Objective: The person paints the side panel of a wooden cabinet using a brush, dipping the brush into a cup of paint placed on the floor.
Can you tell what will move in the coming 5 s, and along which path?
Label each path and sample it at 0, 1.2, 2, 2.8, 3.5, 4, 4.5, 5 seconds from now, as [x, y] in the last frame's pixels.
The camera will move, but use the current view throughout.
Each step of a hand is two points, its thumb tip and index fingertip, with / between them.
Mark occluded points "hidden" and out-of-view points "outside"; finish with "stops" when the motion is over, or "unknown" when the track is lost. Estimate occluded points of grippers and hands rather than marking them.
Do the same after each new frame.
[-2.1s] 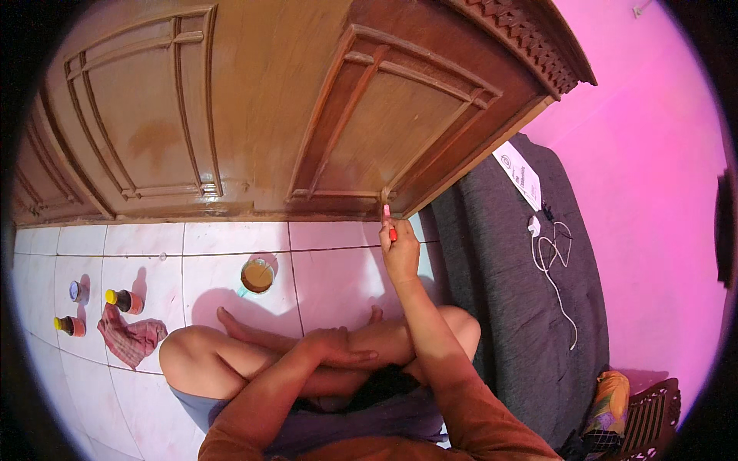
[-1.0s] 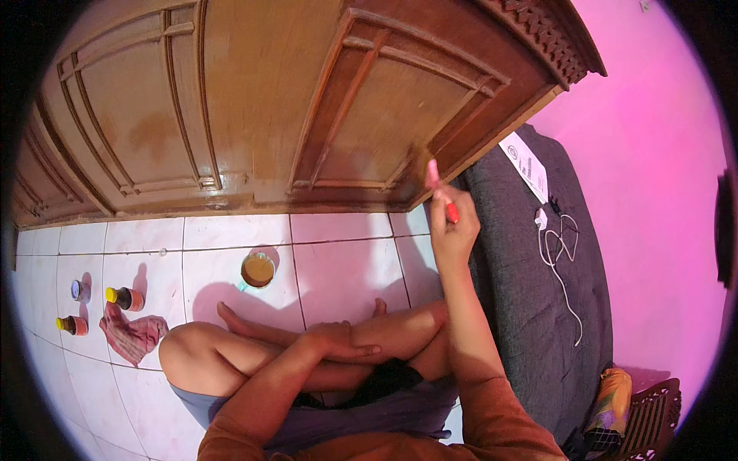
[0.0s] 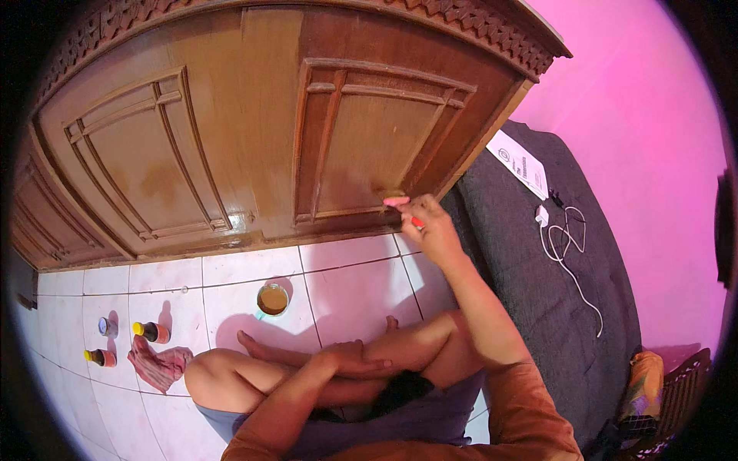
pink and red handled paintbrush: [398, 204] [425, 160] [431, 163] [400, 177] [401, 151] [371, 219] [410, 133] [383, 201]
right hand: [407, 219]/[401, 207] [422, 194]/[426, 176] [434, 194]/[438, 176] [402, 208]/[404, 191] [410, 178]/[409, 160] [377, 241]/[374, 225] [425, 162]/[421, 142] [391, 225]/[388, 210]

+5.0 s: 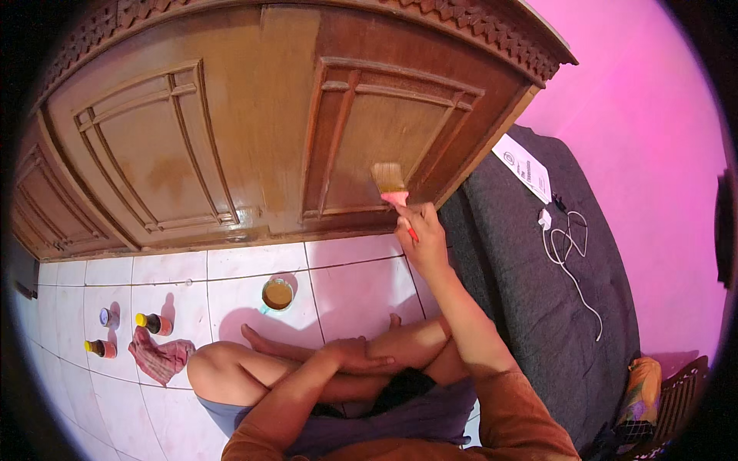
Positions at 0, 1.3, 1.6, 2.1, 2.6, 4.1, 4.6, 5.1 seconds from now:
pink and red handled paintbrush: [395, 199] [404, 174] [374, 216] [361, 210] [392, 146] [365, 251] [400, 240] [398, 235]
left hand: [390, 364]/[359, 352] [396, 367]/[368, 355] [397, 367]/[368, 350] [396, 365]/[370, 352] [398, 365]/[373, 351] [384, 364]/[352, 348] [378, 364]/[348, 346] [321, 370]/[291, 350]
right hand: [402, 224]/[400, 208] [416, 198]/[410, 183] [386, 227]/[379, 216] [378, 218]/[368, 208] [393, 183]/[388, 163] [373, 269]/[369, 253] [413, 237]/[404, 240] [409, 236]/[402, 233]

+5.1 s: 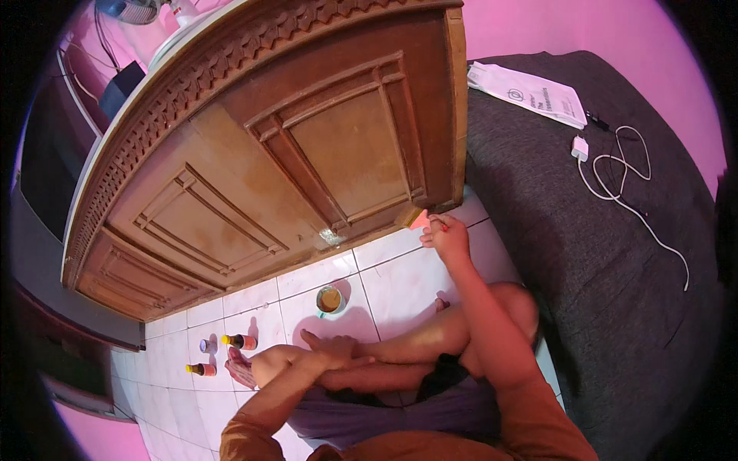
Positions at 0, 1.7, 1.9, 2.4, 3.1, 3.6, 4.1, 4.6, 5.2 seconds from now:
pink and red handled paintbrush: [421, 220] [370, 241] [407, 222] [394, 227] [366, 241] [331, 264] [311, 276] [317, 292] [322, 288]
left hand: [372, 361]/[353, 347] [329, 332]/[312, 337] [326, 335]/[309, 340] [325, 334]/[308, 341] [332, 330]/[321, 339] [335, 332]/[337, 326] [324, 329]/[328, 328] stops
right hand: [431, 218]/[426, 217] [379, 246]/[378, 238] [411, 231]/[409, 226] [398, 236]/[396, 229] [378, 244]/[378, 242] [338, 253]/[342, 251] [308, 266]/[318, 263] [311, 282]/[321, 278] [318, 281]/[328, 278]

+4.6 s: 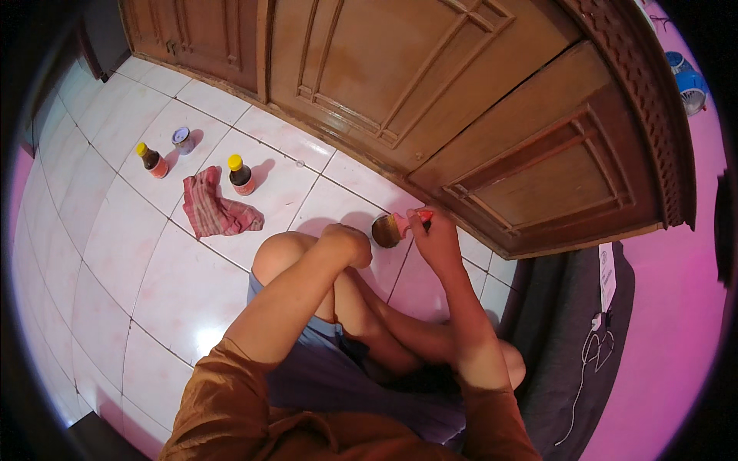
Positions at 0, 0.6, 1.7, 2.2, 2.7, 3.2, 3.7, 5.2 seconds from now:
pink and red handled paintbrush: [401, 222] [402, 222] [407, 245] [406, 241] [407, 241] [413, 246] [416, 244] [444, 226]
left hand: [358, 254]/[354, 253] [356, 256]/[349, 255] [357, 258]/[333, 253] [348, 256]/[328, 251] [354, 258]/[332, 253] [360, 259]/[342, 256] [362, 260]/[344, 255] [349, 256]/[324, 249]
right hand: [412, 213]/[416, 215] [410, 215]/[414, 219] [431, 251]/[425, 255] [428, 251]/[421, 254] [430, 253]/[421, 254] [433, 256]/[423, 258] [436, 256]/[426, 256] [449, 242]/[448, 237]

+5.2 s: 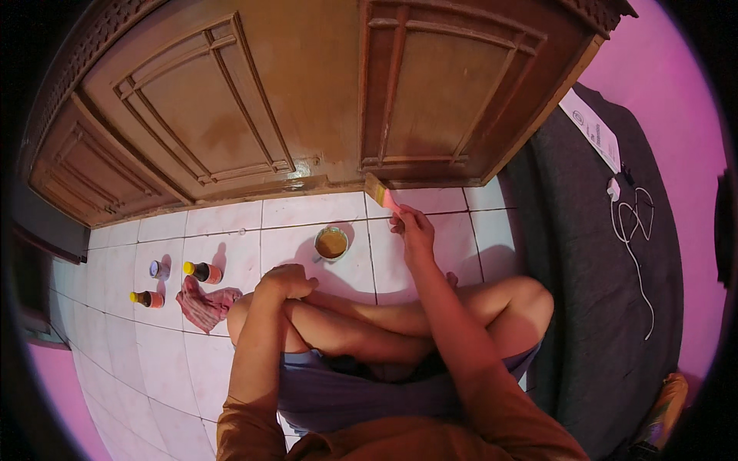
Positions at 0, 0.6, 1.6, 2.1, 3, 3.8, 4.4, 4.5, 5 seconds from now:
pink and red handled paintbrush: [389, 201] [401, 186] [377, 196] [395, 187] [394, 193] [481, 188] [463, 183] [456, 187] [469, 188]
left hand: [317, 282]/[298, 287] [318, 281]/[296, 289] [320, 282]/[295, 287] [320, 280]/[295, 286] [314, 283]/[290, 285] [314, 280]/[290, 282] [311, 281]/[286, 282] stops
right hand: [402, 212]/[401, 207] [416, 200]/[415, 197] [381, 209]/[385, 200] [400, 199]/[401, 192] [396, 206]/[395, 193] [473, 194]/[475, 190] [460, 194]/[460, 189] [455, 199]/[455, 193] [464, 198]/[472, 182]

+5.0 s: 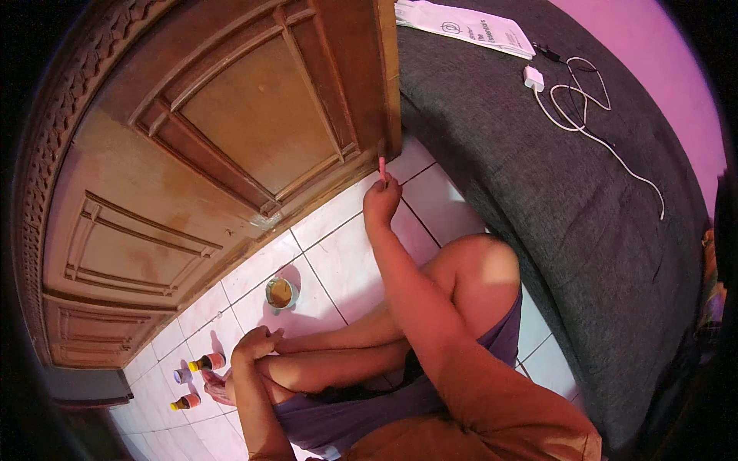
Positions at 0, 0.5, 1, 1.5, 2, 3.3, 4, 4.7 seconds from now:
pink and red handled paintbrush: [382, 167] [385, 165] [382, 161] [383, 169] [383, 167] [386, 160] [399, 51] [417, 144]
right hand: [382, 180]/[383, 159] [383, 179]/[385, 158] [378, 176]/[379, 159] [381, 172]/[377, 171] [388, 162]/[382, 173] [394, 156]/[396, 162] [401, 79]/[405, 69] [394, 157]/[402, 163]

